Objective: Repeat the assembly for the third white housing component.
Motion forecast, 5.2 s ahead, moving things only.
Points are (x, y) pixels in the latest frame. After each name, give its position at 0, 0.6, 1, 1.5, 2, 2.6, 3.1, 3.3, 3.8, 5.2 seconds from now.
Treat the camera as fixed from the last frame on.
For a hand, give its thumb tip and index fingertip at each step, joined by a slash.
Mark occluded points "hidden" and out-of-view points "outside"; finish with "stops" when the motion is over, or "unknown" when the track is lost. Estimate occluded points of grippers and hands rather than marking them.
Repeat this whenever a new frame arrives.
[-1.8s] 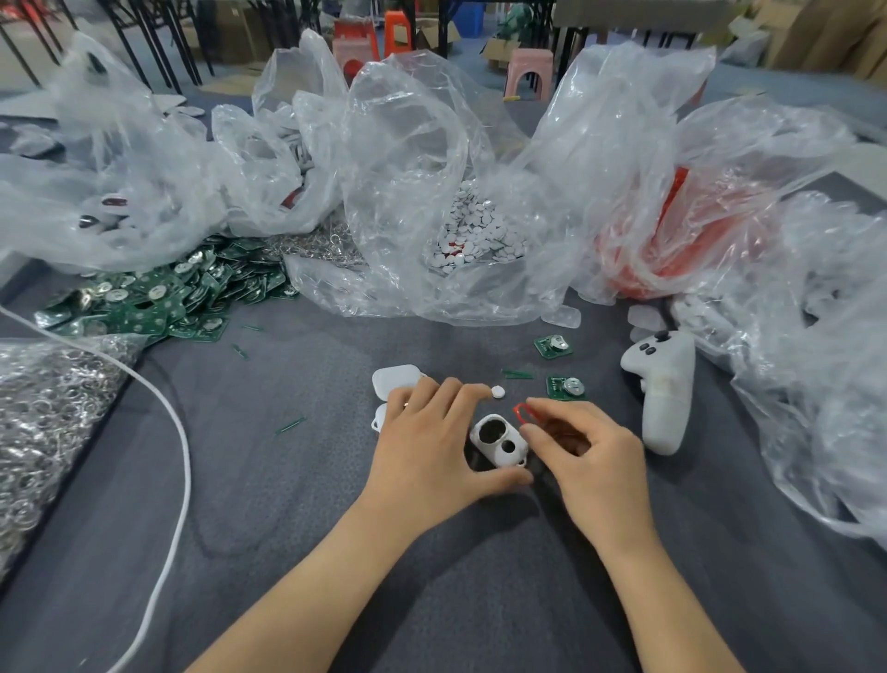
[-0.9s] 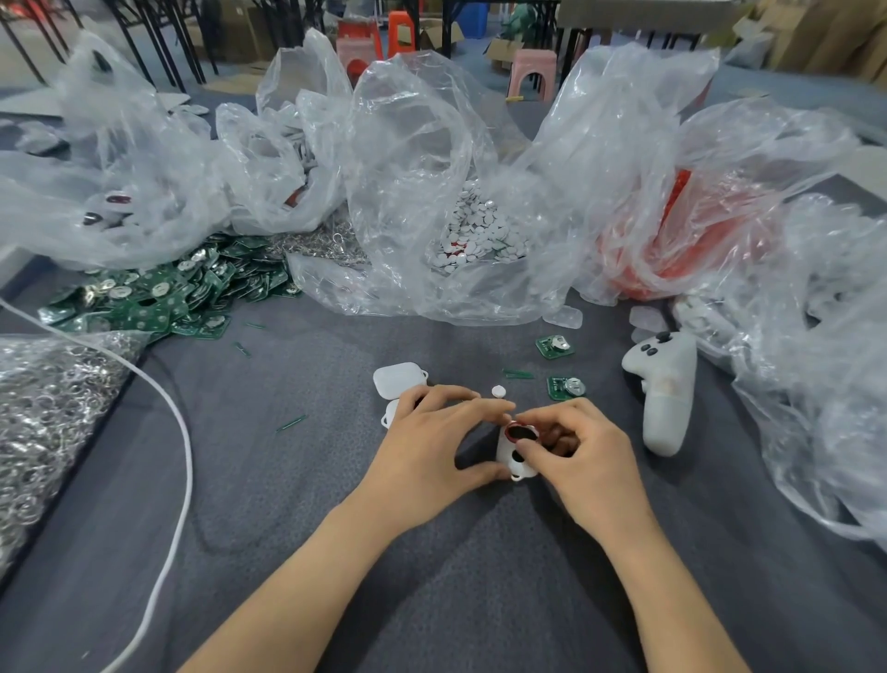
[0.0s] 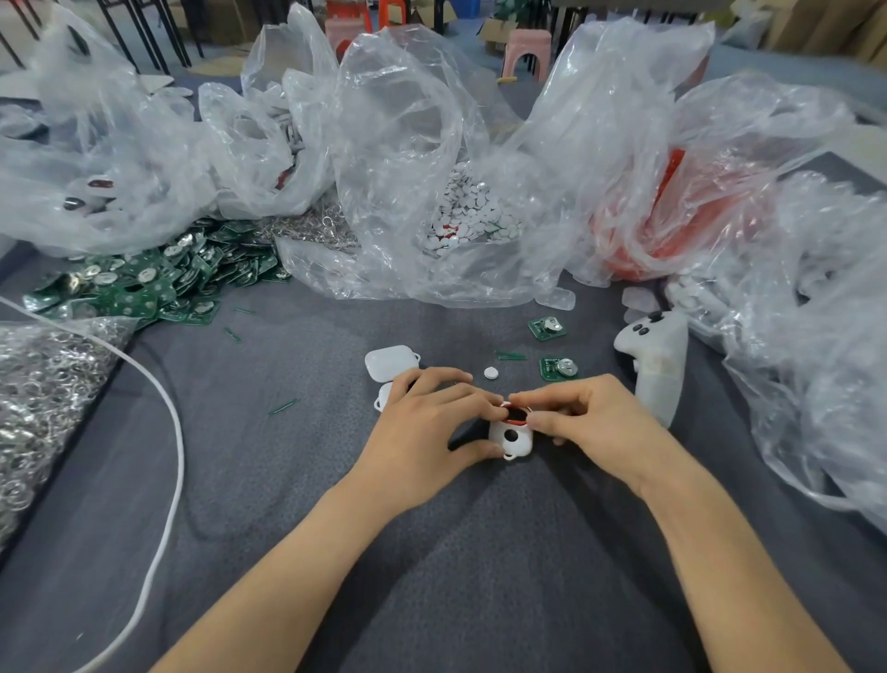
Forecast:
white housing shell with two holes: (511, 433) (510, 434) (512, 431) (516, 437) (514, 435) (545, 399) (538, 398) stops
red plastic ring: (514, 413) (513, 411) (515, 413) (516, 408) (515, 409) (542, 385) (529, 385) stops
left hand: (506, 447)/(502, 415) (503, 443)/(510, 415) (506, 441)/(506, 416) (502, 443)/(516, 421) (508, 467)/(509, 430) (567, 426)/(545, 392) (539, 405)/(546, 365) stops
right hand: (522, 420)/(506, 401) (527, 426)/(527, 410) (525, 412)/(527, 407) (525, 416)/(523, 405) (525, 415)/(522, 405) (837, 306)/(835, 295) outside outside outside outside

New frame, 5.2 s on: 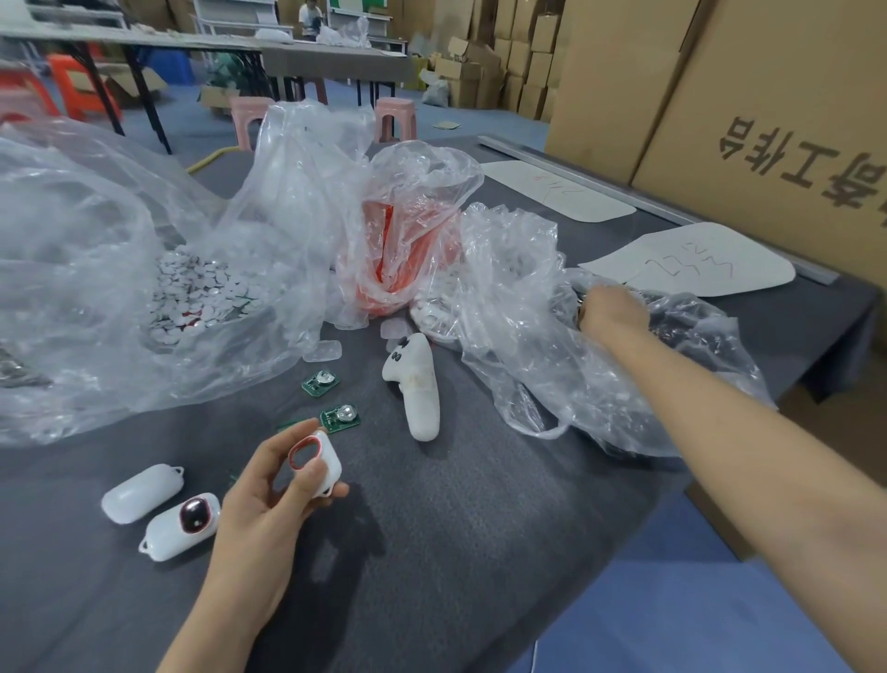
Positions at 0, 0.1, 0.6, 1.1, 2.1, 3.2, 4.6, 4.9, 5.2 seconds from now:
white housing shell with two holes: (317, 461) (317, 459) (278, 450) (262, 449) (296, 453) (305, 453) (301, 452) (288, 455) (269, 452)
red plastic ring: (305, 452) (304, 451) (287, 442) (269, 437) (303, 445) (309, 447) (296, 457) hidden hidden
black lens cap: hidden hidden (322, 422) (311, 441) (303, 446) (310, 448) (297, 459) (279, 461) (261, 463)
left hand: (317, 467)/(317, 425) (327, 466)/(313, 422) (287, 460)/(269, 426) (253, 455)/(252, 426) (300, 453)/(289, 444) (307, 458)/(294, 455) (290, 459)/(282, 425) (268, 451)/(289, 439) (260, 453)/(263, 429)
right hand: (596, 308)/(595, 308) (596, 294)/(593, 299) (321, 430)/(312, 415) (316, 444)/(308, 421) (302, 463)/(306, 435) (302, 455)/(307, 443) (306, 451)/(311, 439) (294, 475)/(288, 469) (284, 483)/(283, 473)

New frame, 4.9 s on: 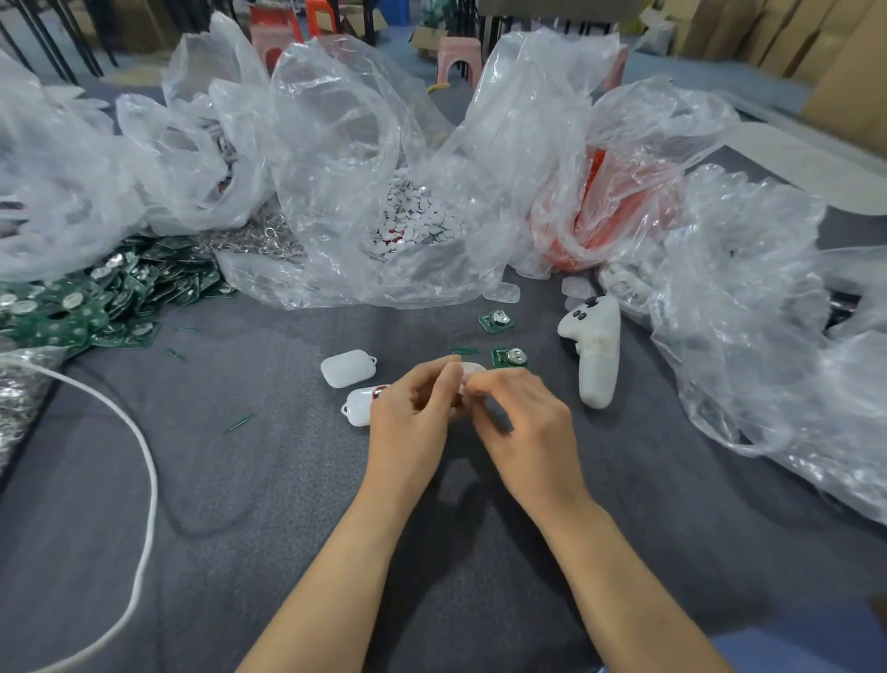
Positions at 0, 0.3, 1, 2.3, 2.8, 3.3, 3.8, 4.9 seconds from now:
small white round button: hidden hidden hidden (506, 356) (516, 352) (519, 357) (495, 372) (485, 387)
left hand: (453, 367)/(473, 362) (446, 366)/(454, 346) (453, 385)/(471, 368) (448, 386)/(459, 352) (446, 385)/(465, 362) (447, 384)/(464, 361) (448, 383)/(463, 363) (463, 389)/(475, 366)
right hand: (471, 395)/(469, 388) (464, 399)/(468, 389) (422, 227)/(398, 216) (503, 356)/(505, 342) (511, 353)/(516, 351) (511, 356)/(520, 355) (488, 371)/(492, 372) (476, 385)/(487, 365)

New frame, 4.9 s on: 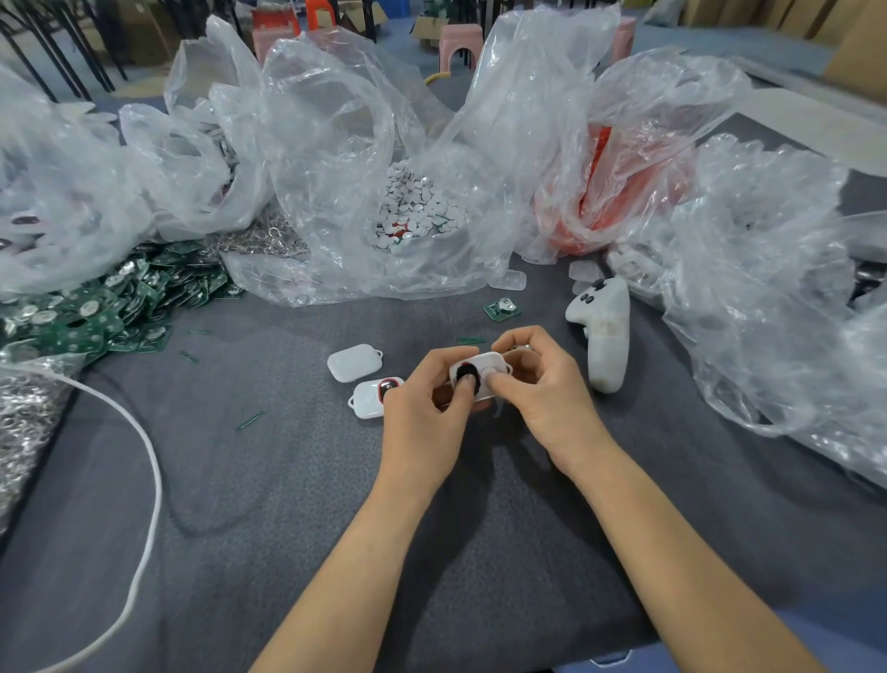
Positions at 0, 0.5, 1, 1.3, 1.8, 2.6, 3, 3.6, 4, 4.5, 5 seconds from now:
white housing shell with two holes: (480, 375) (476, 379) (477, 379) (480, 390) (478, 393) (479, 394) stops
black lens cap: (467, 375) (464, 377) (465, 377) (468, 394) (468, 401) (467, 399) (467, 399) (467, 398) hidden hidden hidden
translucent plastic insert: (507, 280) (507, 280) (507, 280) (507, 280) (507, 280) hidden hidden (490, 366) (479, 394) stops
left hand: (467, 379)/(479, 355) (459, 378)/(477, 353) (475, 386)/(477, 341) (484, 406)/(472, 386) (482, 415)/(469, 404) (492, 412)/(470, 339) (493, 413)/(470, 345) (469, 396)/(448, 336) (476, 420)/(460, 335) (476, 420)/(462, 334) (480, 419)/(469, 349)
right hand: (481, 374)/(490, 353) (480, 379)/(482, 362) (482, 379)/(478, 350) (484, 382)/(469, 366) (479, 382)/(474, 368) (521, 285)/(516, 293) (521, 274)/(517, 282) (500, 357)/(495, 352) (487, 374)/(481, 375) (481, 380)/(476, 374) (493, 374)/(484, 372)

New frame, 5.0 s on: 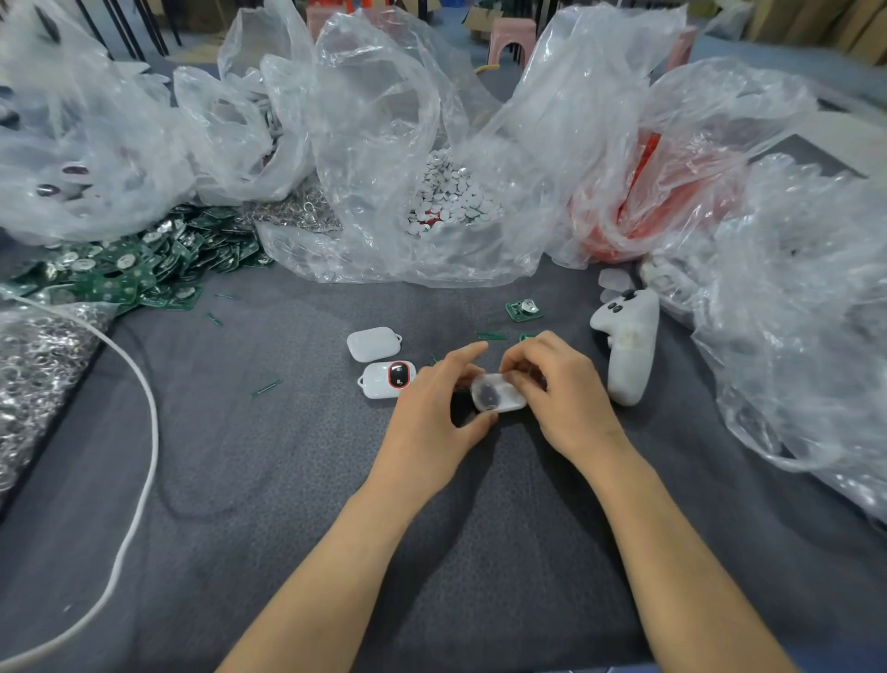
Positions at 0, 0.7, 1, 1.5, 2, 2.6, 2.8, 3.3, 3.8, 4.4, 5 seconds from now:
white housing shell with two holes: (499, 394) (504, 394) (501, 393) (424, 397) (423, 403) (422, 405) (424, 409) (424, 409) (422, 397) (424, 407) (422, 404)
translucent plastic insert: (496, 391) (503, 393) (500, 392) (421, 399) stops
green circuit board with coin cell: hidden hidden hidden hidden hidden (273, 269) (428, 355) (448, 373) (496, 377) (486, 384) (482, 387)
left hand: (493, 415)/(490, 344) (489, 415)/(482, 406) (488, 415)/(485, 404) (429, 412)/(426, 340) (257, 273)/(258, 251) (267, 284)/(256, 250) (417, 353)/(419, 336) (423, 369)/(435, 350) (456, 392)/(442, 361) (451, 408)/(442, 388) (445, 405)/(439, 388)
right hand: (510, 372)/(502, 369) (509, 379)/(506, 373) (517, 386)/(506, 373) (424, 403)/(426, 379) (415, 439)/(416, 395) (407, 431)/(417, 389) (442, 383)/(448, 352) (466, 368)/(457, 357) (483, 374)/(485, 366) (473, 394)/(481, 376) (474, 386)/(478, 364)

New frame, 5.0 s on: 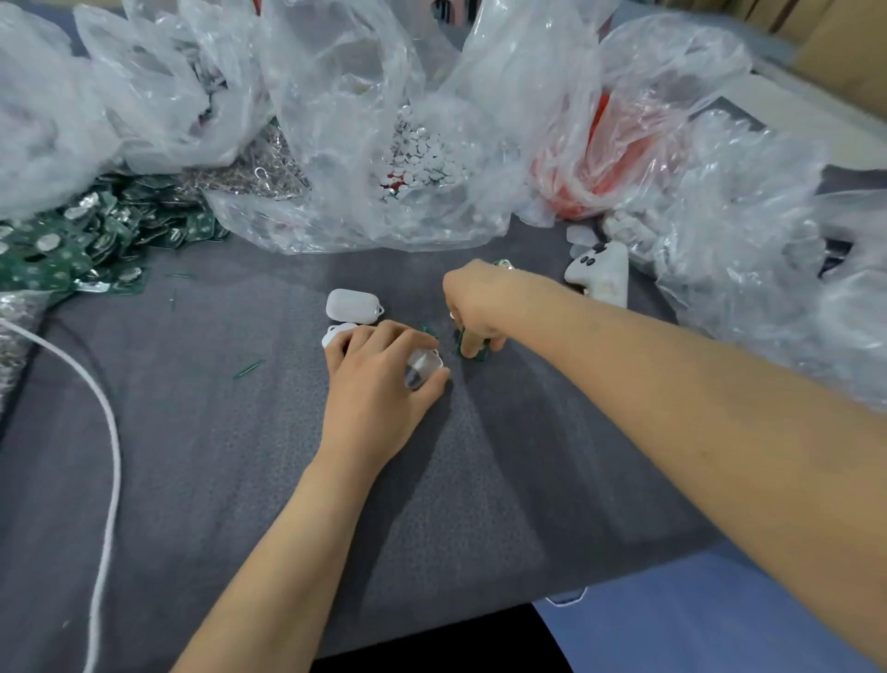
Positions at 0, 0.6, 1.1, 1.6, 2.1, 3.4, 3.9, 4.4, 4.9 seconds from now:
white housing shell with two holes: (421, 366) (422, 361) (420, 355) (420, 355) (419, 359) (427, 364) (425, 361) (445, 377) (442, 373)
green circuit board with coin cell: (473, 346) (513, 318) (449, 320) (450, 333) (450, 344) (496, 309) (471, 326) (445, 361) (443, 371)
left hand: (440, 366)/(431, 350) (441, 368)/(434, 326) (424, 338)/(429, 308) (445, 349)/(437, 314) (450, 357)/(448, 321) (445, 378)/(431, 330) (425, 382)/(403, 321) (457, 395)/(427, 329) (459, 394)/(423, 318)
right hand: (465, 345)/(466, 324) (505, 320)/(503, 305) (467, 321)/(461, 306) (459, 342)/(471, 338) (458, 335)/(461, 311) (504, 305)/(511, 303) (485, 319)/(487, 317) (454, 340)/(458, 349) (451, 350)/(453, 340)

